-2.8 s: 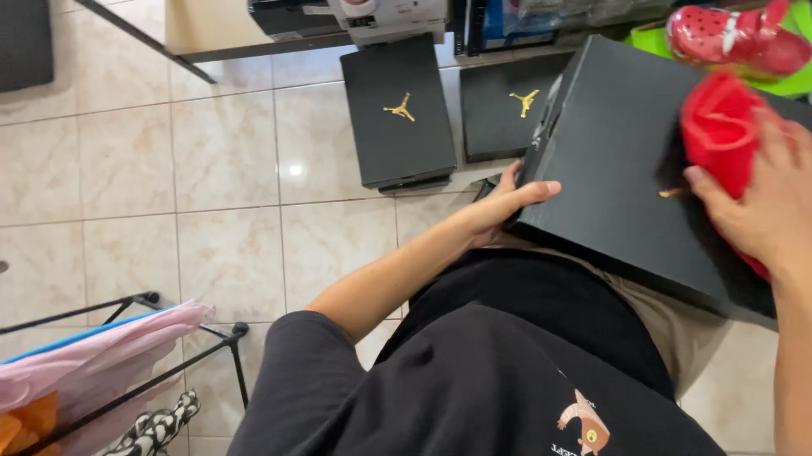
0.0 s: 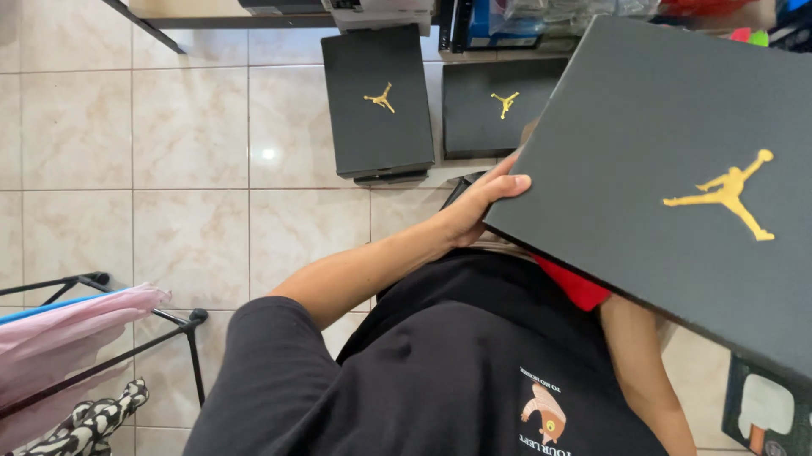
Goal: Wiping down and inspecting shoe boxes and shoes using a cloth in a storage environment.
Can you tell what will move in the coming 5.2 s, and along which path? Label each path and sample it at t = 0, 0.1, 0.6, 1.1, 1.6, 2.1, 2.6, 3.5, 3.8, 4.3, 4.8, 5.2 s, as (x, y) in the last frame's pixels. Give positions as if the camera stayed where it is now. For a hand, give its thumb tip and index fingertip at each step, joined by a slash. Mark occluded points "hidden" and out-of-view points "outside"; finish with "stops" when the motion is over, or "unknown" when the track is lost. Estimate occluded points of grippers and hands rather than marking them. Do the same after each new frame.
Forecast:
black Jordan shoe box: (698, 190) (699, 185) (637, 154) (621, 151) (581, 164) (622, 167) (624, 170) (631, 176) (630, 173) (614, 153) (634, 179) (641, 195)
red cloth: hidden hidden hidden (706, 83) (652, 85) (738, 126) (742, 135) (747, 144) (747, 130) (732, 118) (704, 124) (744, 151)
left hand: (532, 178)/(540, 144) (533, 174)/(539, 142) (504, 162)/(486, 130) (507, 175)/(492, 136) (512, 180)/(483, 143) (519, 183)/(482, 132) (519, 190)/(507, 139) (525, 194)/(508, 148) (521, 190)/(504, 153) (501, 169)/(486, 128) (517, 163)/(505, 125) (535, 159)/(522, 122)

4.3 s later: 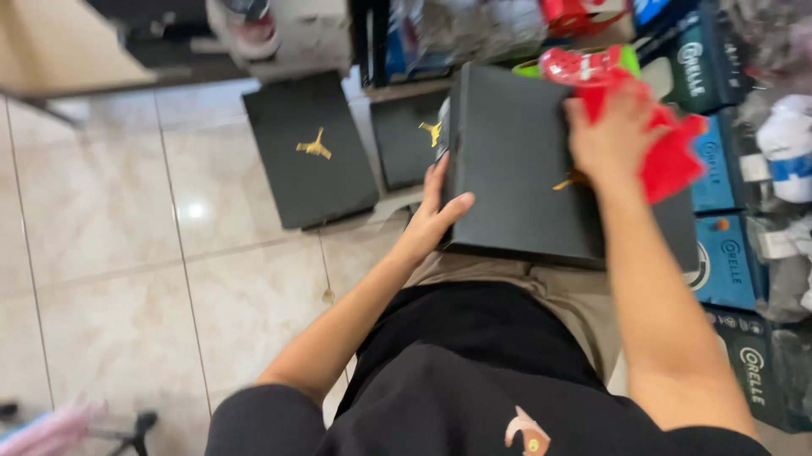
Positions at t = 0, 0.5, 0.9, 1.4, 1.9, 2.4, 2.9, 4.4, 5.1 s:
black Jordan shoe box: (565, 175) (609, 198) (628, 215) (644, 188) (642, 210) (627, 212) (630, 201) (728, 324) (611, 305)
red cloth: (647, 137) (613, 144) (636, 159) (567, 208) (554, 129) (638, 202) (518, 297) (490, 313) (490, 313)
left hand: (468, 197)/(445, 158) (484, 192)/(464, 155) (497, 186)/(477, 150) (479, 191)/(468, 158) (467, 198)/(470, 173) (478, 202)/(473, 162) (487, 171)/(472, 142) (616, 265)/(633, 228) (553, 228)/(562, 200)
right hand: (573, 101)/(624, 84) (560, 142)/(581, 113) (586, 117)/(613, 103) (544, 239)/(565, 182) (515, 126)/(544, 84) (601, 169)/(638, 147) (537, 361)/(519, 307) (706, 377)/(667, 348) (622, 337)/(604, 336)

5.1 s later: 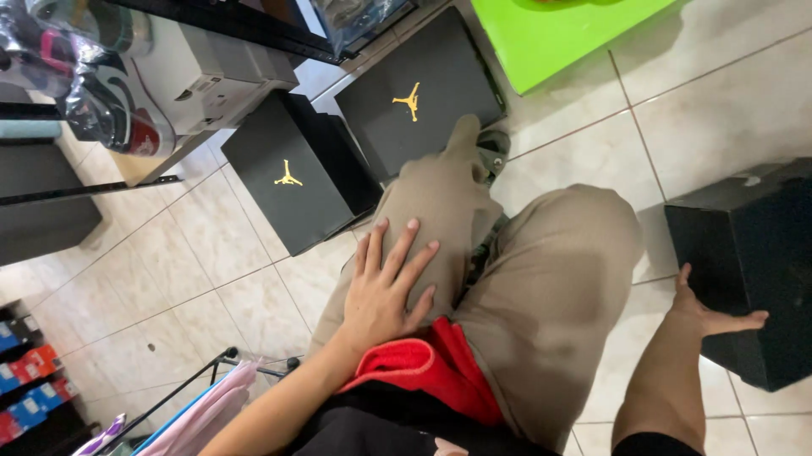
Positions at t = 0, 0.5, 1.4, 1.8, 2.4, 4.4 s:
black Jordan shoe box: (755, 266) (759, 260) outside stops
black Jordan shoe box: (416, 101) (416, 101) (438, 104) (436, 96) (448, 88) (267, 359)
left hand: (433, 287)/(435, 245) (415, 245)/(395, 197) (369, 165)/(385, 175) (383, 145)/(397, 162) (386, 136)/(405, 168) (190, 320)/(238, 290)
right hand: (770, 323)/(758, 307) (723, 324)/(726, 311) (499, 118)/(520, 110) (510, 91)/(519, 85) (529, 99)/(539, 114) (608, 263)/(615, 143)

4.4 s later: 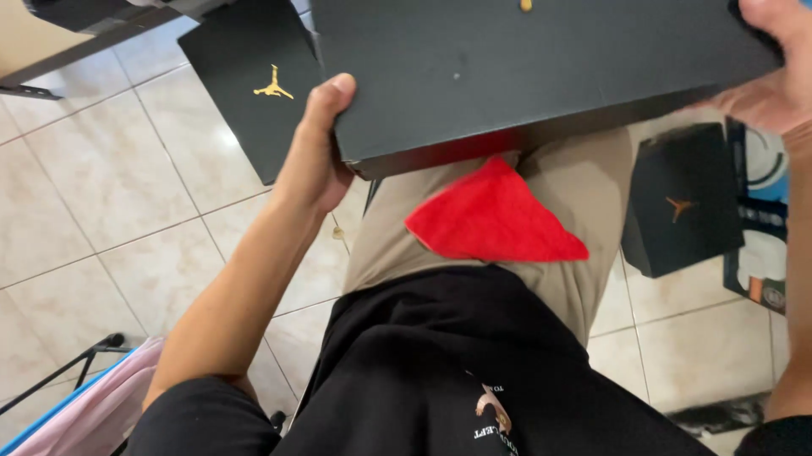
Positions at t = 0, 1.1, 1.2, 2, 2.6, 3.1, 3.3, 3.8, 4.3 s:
black Jordan shoe box: (533, 57) (509, 59) (515, 82) (504, 164) (458, 195) (486, 201) (476, 182) (471, 172) (497, 168)
red cloth: (495, 218) hidden hidden (495, 21) outside (549, 57) (666, 83) (574, 169) (737, 203)
left hand: (346, 81)/(368, 83) (397, 115)/(384, 78) (400, 136)/(390, 93) (408, 163)/(401, 104) (406, 177)/(407, 115) (426, 164)/(423, 104) (420, 156)/(444, 122) (442, 198)/(448, 152) (404, 178)/(440, 158)

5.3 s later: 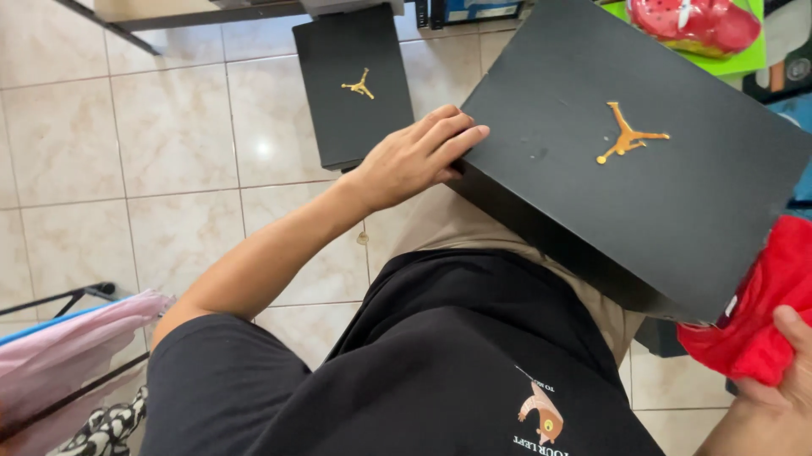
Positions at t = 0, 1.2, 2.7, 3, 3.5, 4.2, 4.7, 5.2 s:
black Jordan shoe box: (628, 152) (622, 148) (632, 92) (612, 93) (607, 108) (576, 163) (570, 159) (579, 175)
red cloth: (761, 310) (775, 271) (742, 166) (600, 175) (742, 75) (618, 205) (674, 139) (622, 73)
left hand: (459, 170)/(479, 130) (467, 133)/(476, 110) outside outside outside (691, 102)/(716, 95) (521, 87)/(507, 14) (475, 176)/(453, 128)
right hand: (778, 307)/(771, 269) (726, 274)/(743, 245) (715, 149)/(731, 133) (556, 204)/(577, 152) (748, 52)/(742, 65) (557, 244)/(570, 189) (619, 159)/(662, 111) (596, 57)/(636, 77)

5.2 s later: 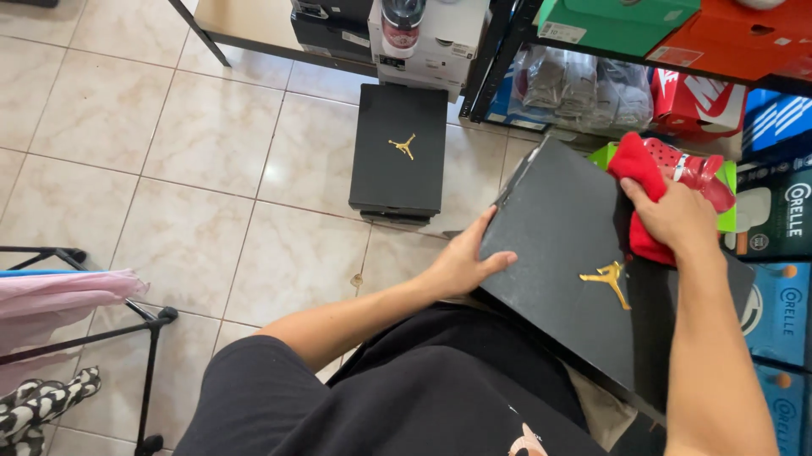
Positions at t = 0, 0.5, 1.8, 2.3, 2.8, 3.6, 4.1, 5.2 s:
black Jordan shoe box: (606, 279) (625, 267) (634, 248) (644, 226) (653, 231) (694, 225) (657, 252) (622, 268)
red cloth: (644, 196) (622, 264) (682, 100) outside (728, 129) (719, 360) outside (625, 180)
left hand: (511, 257)/(494, 208) (521, 309)/(536, 271) (660, 0)/(645, 21) outside/(688, 6) outside (678, 25)/outside (536, 240)/(540, 165) (523, 210)/(492, 177)
right hand: (626, 178)/(654, 201) (597, 297)/(594, 248) (624, 129)/(673, 96) (768, 167)/outside (675, 176)/(711, 133) (760, 364)/(725, 332) outside (572, 181)/(603, 146)

